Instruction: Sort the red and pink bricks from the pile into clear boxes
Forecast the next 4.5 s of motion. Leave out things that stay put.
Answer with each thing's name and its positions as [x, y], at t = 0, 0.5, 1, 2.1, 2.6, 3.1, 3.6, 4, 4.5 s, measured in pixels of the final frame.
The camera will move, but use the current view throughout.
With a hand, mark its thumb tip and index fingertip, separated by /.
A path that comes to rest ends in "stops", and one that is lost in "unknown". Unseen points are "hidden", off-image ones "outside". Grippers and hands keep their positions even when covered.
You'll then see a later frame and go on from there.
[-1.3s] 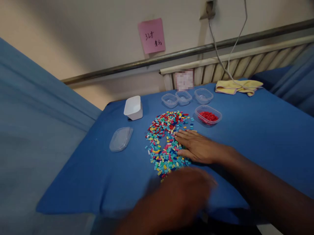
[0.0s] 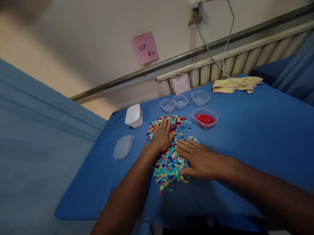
left hand: [175, 132]/[170, 121] [188, 136]/[182, 126] [192, 139]/[188, 126] [157, 143]/[161, 143] [156, 144]/[159, 146] [160, 143]/[163, 144] [163, 140]/[165, 141] [177, 140]/[179, 139] [177, 138]/[177, 137]
right hand: [180, 176]/[175, 149] [191, 144]/[184, 142] [199, 135]/[195, 138] [189, 144]/[186, 144] [189, 141]/[186, 141] [186, 140]/[183, 141] [182, 138]/[182, 139] [177, 142]/[173, 140] [179, 141]/[174, 139]

